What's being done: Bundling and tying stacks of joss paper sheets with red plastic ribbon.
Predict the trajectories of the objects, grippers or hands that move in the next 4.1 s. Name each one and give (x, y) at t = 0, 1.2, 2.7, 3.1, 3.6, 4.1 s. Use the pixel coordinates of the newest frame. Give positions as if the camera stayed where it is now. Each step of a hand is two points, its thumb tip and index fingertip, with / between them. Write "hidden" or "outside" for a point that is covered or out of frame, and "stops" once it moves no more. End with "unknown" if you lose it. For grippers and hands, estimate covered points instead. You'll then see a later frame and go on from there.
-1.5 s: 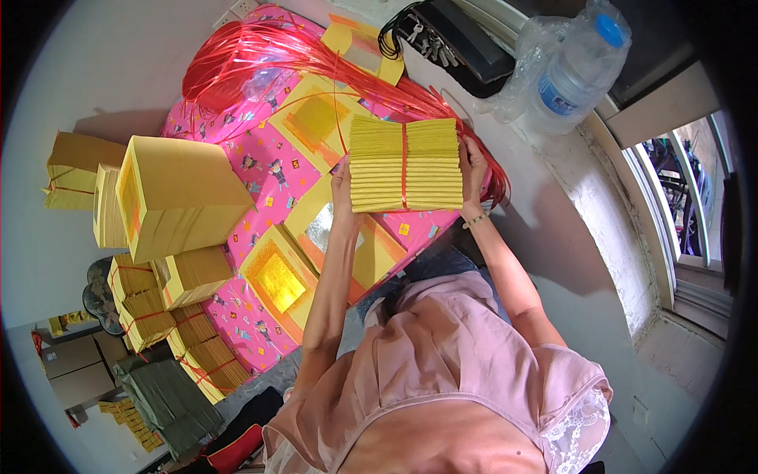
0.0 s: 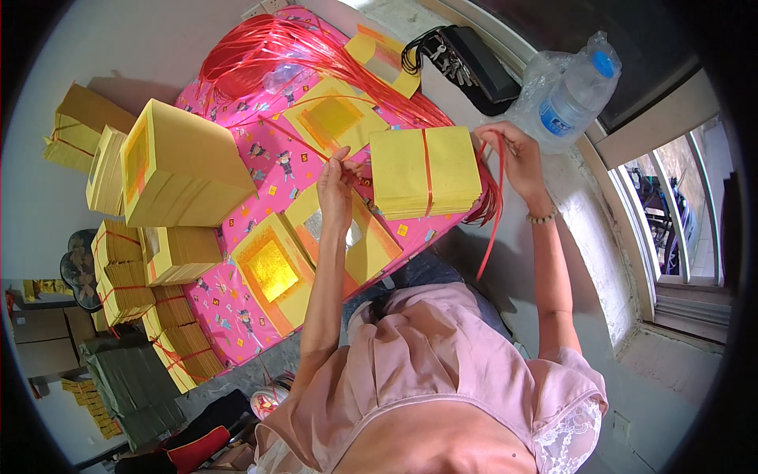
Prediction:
red plastic ribbon strand: (428, 169) (389, 158) (389, 152) (386, 156) (393, 159) (401, 160)
left hand: (329, 158)/(345, 148) (364, 149)/(359, 155) (372, 159)/(370, 150) (354, 171)/(357, 151) (356, 162)/(364, 164) (371, 165)/(380, 161)
right hand: (489, 135)/(479, 129) (407, 156)/(407, 145) (382, 147)/(379, 149) (403, 146)/(409, 140) (424, 153)/(436, 149) (428, 156)/(444, 156)

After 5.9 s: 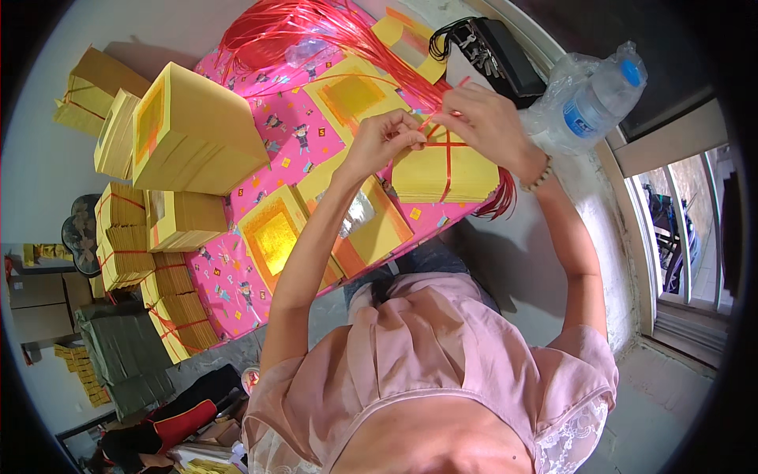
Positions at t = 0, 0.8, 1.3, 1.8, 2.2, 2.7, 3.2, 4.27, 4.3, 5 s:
red plastic ribbon strand: (436, 137) (426, 144) (429, 139) (425, 138) (423, 139) (447, 143) (437, 152) (443, 151) (443, 151) (445, 160)
left hand: (420, 131)/(418, 132) (420, 142)/(419, 140) (416, 136)/(420, 125) (409, 141)/(403, 137) (394, 147)/(388, 150) (423, 195)/(400, 149) (411, 151)/(402, 145) (419, 136)/(385, 122) (421, 136)/(385, 120) (414, 134)/(389, 122)
right hand: (441, 118)/(460, 115) (436, 145)/(437, 137) (430, 134)/(434, 130) (436, 137)/(440, 132) (439, 136)/(444, 132) (508, 155)/(496, 141) (487, 162)/(484, 144) (481, 128)/(482, 118) (478, 128)/(482, 117) (414, 103)/(414, 99)

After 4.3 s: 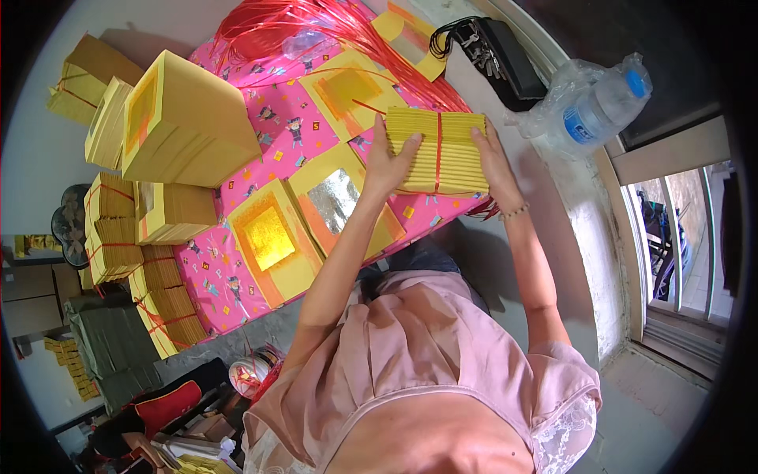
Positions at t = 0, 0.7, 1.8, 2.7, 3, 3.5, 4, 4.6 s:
bundle of folded yellow joss paper: (437, 150) (439, 155) (438, 152) (437, 153) (438, 151) (416, 144) (376, 162) (448, 147)
red plastic ribbon strand: (439, 149) (441, 158) (442, 152) (441, 152) (442, 150) (397, 144) (389, 157) (445, 136)
left hand: (418, 133)/(381, 115) (410, 131)/(385, 118) (414, 131)/(386, 117) (414, 145)/(392, 134) (405, 141)/(389, 136) (368, 151)/(389, 144) (325, 189)/(355, 171) (382, 142)/(417, 151)
right hand: (476, 128)/(479, 117) (412, 100)/(412, 95) (471, 117)/(468, 97) (496, 165)/(485, 156) (501, 171)/(482, 160) (480, 180)/(480, 150) (413, 174)/(434, 104) (489, 154)/(498, 131)

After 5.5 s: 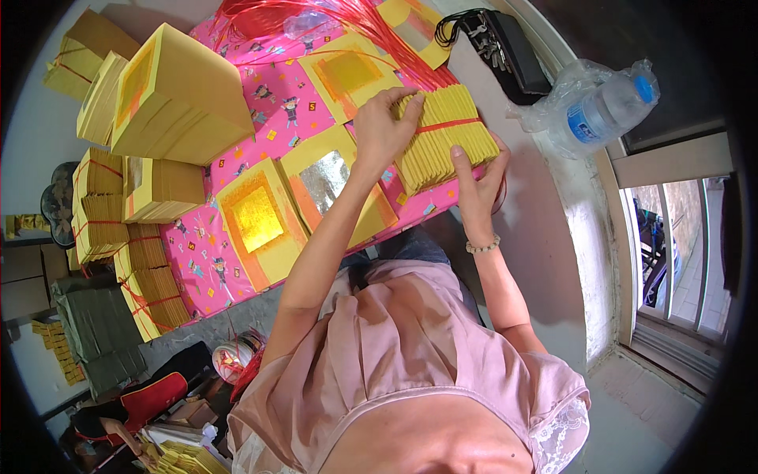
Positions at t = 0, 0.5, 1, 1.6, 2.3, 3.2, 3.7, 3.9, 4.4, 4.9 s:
bundle of folded yellow joss paper: (443, 136) (442, 138) (447, 136) (445, 135) (287, 140) (155, 287) (118, 319) (107, 300) (105, 268) (110, 273)
red plastic ribbon strand: (447, 124) (444, 126) (448, 125) (453, 123) (291, 140) (152, 270) (116, 316) (99, 303) (96, 272) (105, 274)
left hand: (422, 100)/(408, 95) (413, 96)/(408, 97) (431, 100)/(417, 99) (403, 112)/(387, 111) (230, 210)/(245, 179) (157, 379)/(149, 324) (118, 349)/(115, 324) (98, 335)/(103, 305) (88, 296)/(94, 276) (95, 309)/(93, 300)
right hand: (456, 149)/(485, 132) (455, 149)/(483, 134) (464, 142)/(486, 129) (494, 154)/(490, 142) (294, 255)/(277, 199) (162, 280)/(167, 276) (127, 316)/(129, 270) (166, 248)/(164, 227) (322, 160)/(317, 153) (379, 214)/(367, 198)

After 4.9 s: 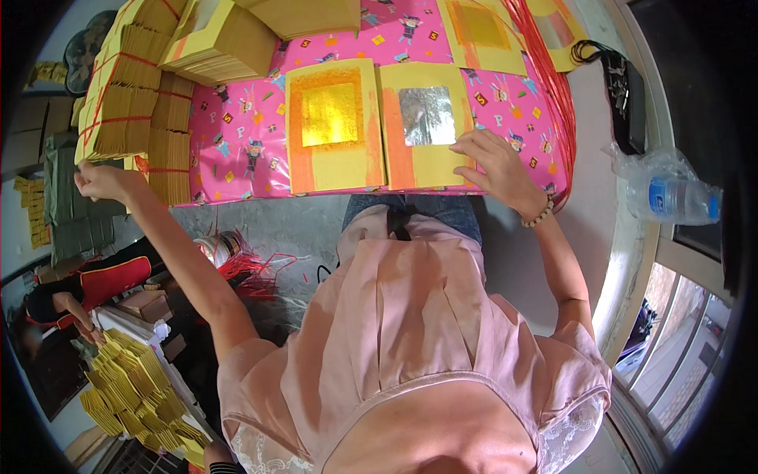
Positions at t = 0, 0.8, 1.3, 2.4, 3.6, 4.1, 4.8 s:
yellow joss paper sheets with silver foil: (426, 121) (423, 121) (423, 121) (423, 119) (423, 116) (430, 105) (421, 90)
left hand: (84, 161)/(85, 151) (430, 192)/(438, 158) (430, 174)/(428, 169) (432, 180)/(426, 169) (427, 169)/(430, 141) (396, 118)/(389, 105) (443, 147)/(445, 102)
right hand: (463, 169)/(460, 149) (466, 181)/(465, 168) (468, 171)/(468, 167) (472, 186)/(473, 167) (467, 158)/(448, 134) (464, 121)/(466, 119) (454, 90)/(459, 93)

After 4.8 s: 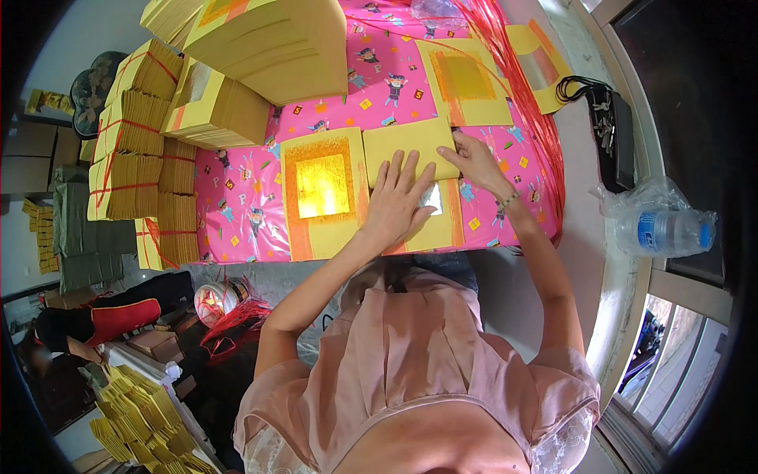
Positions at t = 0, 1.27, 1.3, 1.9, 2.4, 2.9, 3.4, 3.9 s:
right hand: (441, 148)/(447, 149) (413, 138)/(409, 124) (412, 138)/(409, 124) (438, 182)/(430, 153) (450, 189)/(456, 158) (449, 172)/(459, 176) (448, 169)/(459, 178) (447, 175)/(458, 167)

